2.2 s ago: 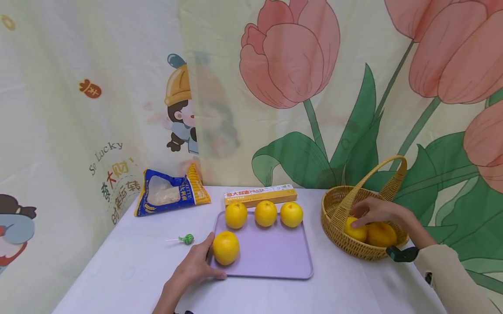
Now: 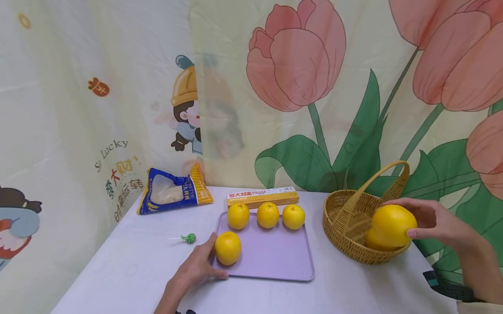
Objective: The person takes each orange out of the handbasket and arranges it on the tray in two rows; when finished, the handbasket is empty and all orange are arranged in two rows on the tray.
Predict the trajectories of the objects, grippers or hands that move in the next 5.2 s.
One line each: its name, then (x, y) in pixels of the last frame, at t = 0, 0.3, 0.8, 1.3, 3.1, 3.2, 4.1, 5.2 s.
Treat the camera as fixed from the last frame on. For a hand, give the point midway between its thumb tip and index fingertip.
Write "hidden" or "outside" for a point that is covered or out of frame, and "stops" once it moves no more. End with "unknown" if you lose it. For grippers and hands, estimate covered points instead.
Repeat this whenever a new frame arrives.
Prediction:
orange: (394, 225) (363, 237) (287, 247) (273, 249) (271, 253) stops
orange: (380, 241) (380, 241) (380, 241) (380, 241) hidden (382, 239) (356, 226) (352, 209)
right hand: (392, 218) (364, 230) (286, 242) (271, 243) unknown

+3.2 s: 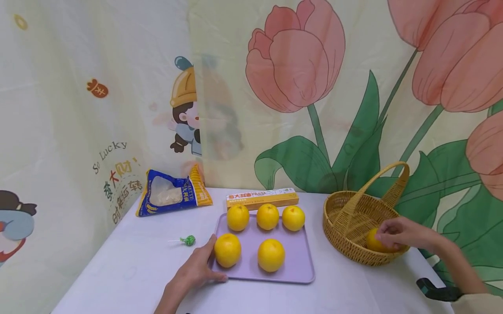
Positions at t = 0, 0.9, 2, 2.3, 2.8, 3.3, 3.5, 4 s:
orange: (382, 240) (356, 227) (352, 210) (369, 218) (363, 241) (310, 245) (304, 251) (303, 253)
right hand: (376, 236) (359, 218) (354, 205) (372, 212) (366, 234) (310, 239) (303, 244) (302, 246)

